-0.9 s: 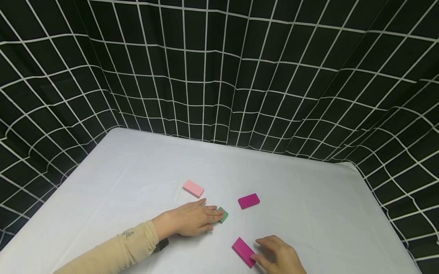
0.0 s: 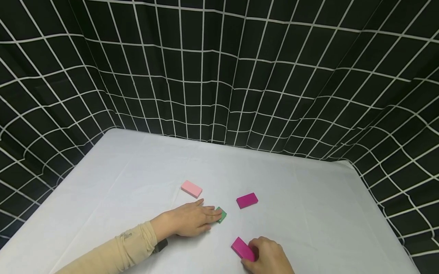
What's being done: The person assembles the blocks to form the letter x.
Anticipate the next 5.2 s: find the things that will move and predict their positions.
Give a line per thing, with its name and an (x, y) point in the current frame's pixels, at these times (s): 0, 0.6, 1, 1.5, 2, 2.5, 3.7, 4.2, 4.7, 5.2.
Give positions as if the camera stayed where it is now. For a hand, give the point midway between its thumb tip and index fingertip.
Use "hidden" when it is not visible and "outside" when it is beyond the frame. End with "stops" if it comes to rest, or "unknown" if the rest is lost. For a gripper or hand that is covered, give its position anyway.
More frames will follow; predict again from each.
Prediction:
magenta rectangular block: (244, 251) (249, 244) (249, 239) (247, 234) (243, 232) (240, 230) (235, 228) (232, 227) stops
right hand: (250, 256) (256, 250) (256, 245) (253, 240) (250, 238) (247, 236) (241, 235) (239, 235) stops

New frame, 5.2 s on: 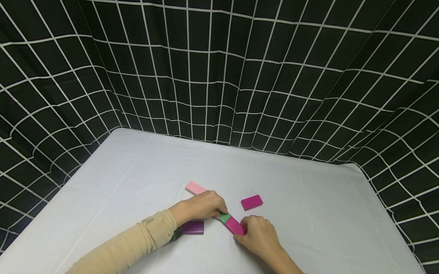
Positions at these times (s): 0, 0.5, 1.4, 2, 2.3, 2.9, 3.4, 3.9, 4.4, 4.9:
left hand: (229, 216) (229, 217) (227, 216) (206, 228) (201, 231) (198, 231) (198, 229) (196, 229) (193, 231) (197, 231)
right hand: (243, 235) (242, 235) (243, 220) (234, 218) (231, 218) stops

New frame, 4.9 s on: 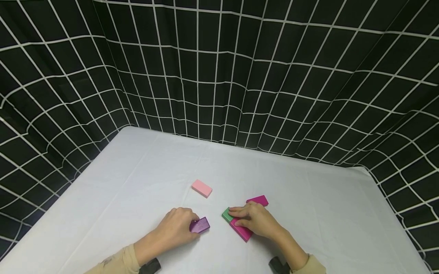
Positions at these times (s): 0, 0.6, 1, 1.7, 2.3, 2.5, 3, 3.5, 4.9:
purple rectangular block: (199, 226) (205, 226) (208, 226) (211, 225) (216, 225) (217, 224) (219, 225) stops
left hand: (202, 229) (209, 230) (211, 229) (214, 229) (219, 228) (220, 228) (222, 230) (223, 231) (225, 233)

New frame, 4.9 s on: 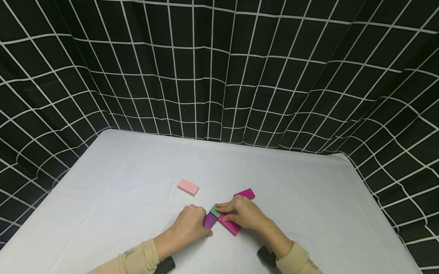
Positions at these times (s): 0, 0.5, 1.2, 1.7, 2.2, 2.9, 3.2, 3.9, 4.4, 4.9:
purple rectangular block: (209, 221) (209, 222) (210, 219) (204, 232) stops
left hand: (213, 229) (213, 230) (216, 222) (219, 218) (222, 222) (221, 214) (222, 214) (222, 219) stops
right hand: (223, 214) (223, 214) (223, 214) (223, 215) (223, 214) (232, 206) (246, 198) stops

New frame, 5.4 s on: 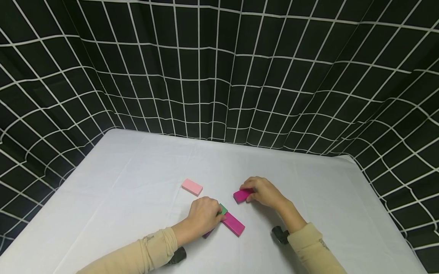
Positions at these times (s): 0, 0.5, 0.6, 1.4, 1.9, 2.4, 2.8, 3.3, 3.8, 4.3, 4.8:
magenta rectangular block: (244, 195) (239, 195) (239, 196) (234, 198) (232, 200) stops
right hand: (248, 195) (244, 196) (243, 196) (239, 197) (237, 199) (235, 200) stops

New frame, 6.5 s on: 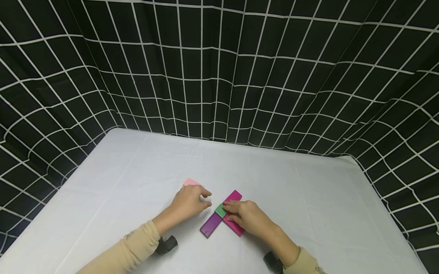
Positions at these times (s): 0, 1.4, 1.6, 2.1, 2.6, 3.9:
light pink rectangular block: (191, 183) (195, 188) (195, 188) (195, 187) (198, 191) (206, 199)
left hand: (215, 201) (200, 188) (200, 188) (200, 188) (203, 190) (211, 199)

